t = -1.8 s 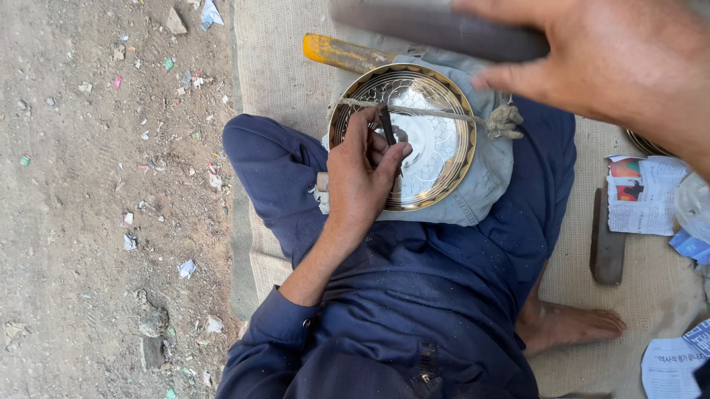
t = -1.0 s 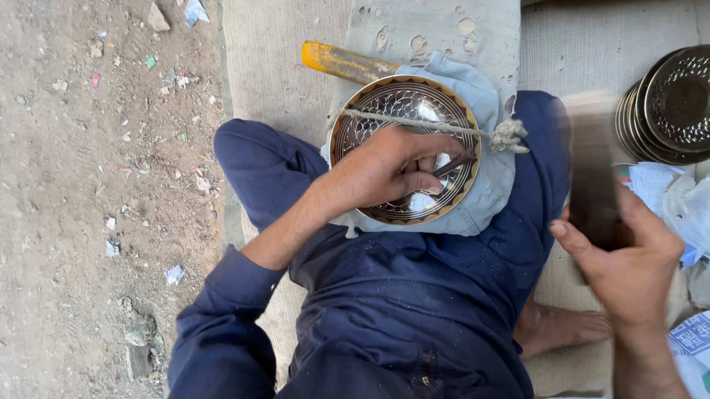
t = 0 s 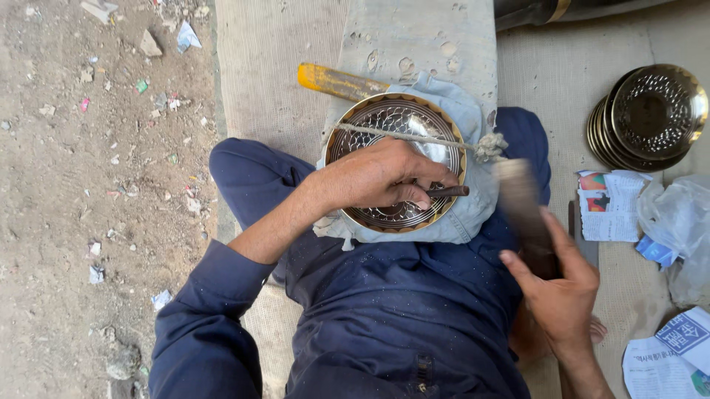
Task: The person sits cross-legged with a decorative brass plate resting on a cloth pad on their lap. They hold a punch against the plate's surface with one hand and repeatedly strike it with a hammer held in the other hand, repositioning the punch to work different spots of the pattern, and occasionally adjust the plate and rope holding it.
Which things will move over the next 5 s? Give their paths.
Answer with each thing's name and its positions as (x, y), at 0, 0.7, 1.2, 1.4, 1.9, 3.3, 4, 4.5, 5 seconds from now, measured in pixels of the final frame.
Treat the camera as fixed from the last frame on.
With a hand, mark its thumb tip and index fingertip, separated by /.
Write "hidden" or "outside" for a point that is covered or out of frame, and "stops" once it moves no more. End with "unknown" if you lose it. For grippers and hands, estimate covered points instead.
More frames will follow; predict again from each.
dark wooden mallet stick: (541, 255) (552, 213) (545, 180) (544, 142) (513, 104) (537, 101) (579, 165) (555, 274) (532, 268)
small metal punch: (442, 193) (415, 156) (407, 159) (404, 156) (374, 155) (376, 155) (414, 165) (433, 200) (435, 193)
left hand: (433, 209)/(461, 180) (416, 183)/(418, 151) (407, 183)/(414, 138) (405, 182)/(406, 141) (386, 173)/(368, 142) (393, 173)/(371, 142) (415, 192)/(416, 149) (421, 217)/(448, 188) (424, 215)/(454, 185)
right hand: (509, 254)/(536, 224) (514, 222)/(539, 165) (507, 188)/(521, 131) (506, 164)/(511, 102) (468, 135)/(442, 80) (495, 133)/(473, 75) (523, 182)/(532, 120) (520, 264)/(542, 237) (503, 263)/(528, 232)

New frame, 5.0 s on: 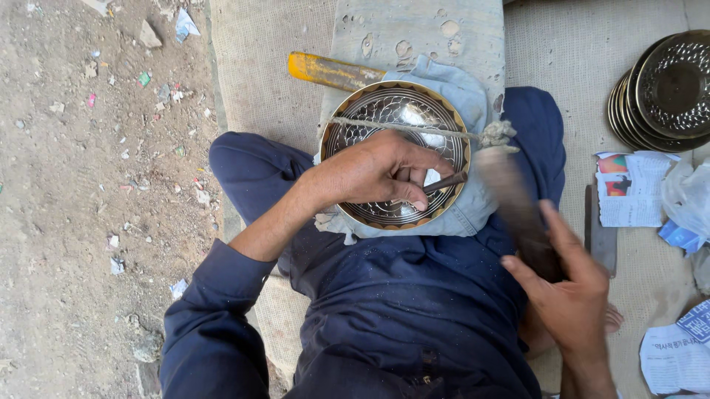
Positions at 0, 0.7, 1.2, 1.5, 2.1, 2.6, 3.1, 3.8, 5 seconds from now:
dark wooden mallet stick: (544, 260) (538, 277) (563, 196) (560, 199) (551, 198) (564, 186) (559, 200) (543, 224) (566, 150)
small metal punch: (439, 185) (337, 129) (281, 98) (303, 117) (304, 96) (281, 116) (391, 135) (436, 163) (413, 162)
left hand: (428, 208)/(460, 176) (392, 161)/(407, 139) (298, 96)/(287, 75) (321, 108)/(315, 88) (320, 95)/(314, 75) (298, 102)/(282, 90) (392, 154)/(390, 112) (429, 200)/(453, 163) (417, 184)/(415, 146)
right hand: (513, 256)/(539, 223) (508, 268)/(551, 235) (545, 169)/(563, 165) (543, 166)/(562, 168) (537, 166)/(547, 175) (544, 150)/(561, 158) (533, 184)/(556, 166) (517, 231)/(543, 182) (521, 171)/(525, 98)

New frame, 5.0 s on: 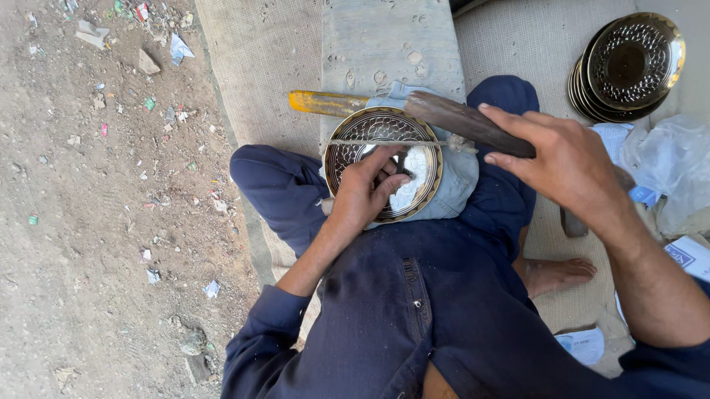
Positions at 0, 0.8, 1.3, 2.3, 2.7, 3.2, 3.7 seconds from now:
dark wooden mallet stick: (519, 143) (516, 244) (523, 217) (475, 98) (450, 89) (453, 100) (523, 161)
small metal punch: (401, 162) (427, 194) (411, 176) (358, 167) (357, 173) (367, 168) (407, 171)
left hand: (407, 180)/(401, 148) (419, 206)/(443, 186) (414, 195)/(429, 167) (381, 179)/(361, 169) (377, 179)/(349, 163) (385, 180)/(360, 158) (407, 189)/(415, 154)
right hand: (486, 163)/(482, 104) (497, 239)/(528, 207) (497, 223)/(516, 183) (443, 138)/(404, 102) (418, 128)/(382, 81) (434, 142)/(399, 100) (489, 173)/(496, 122)

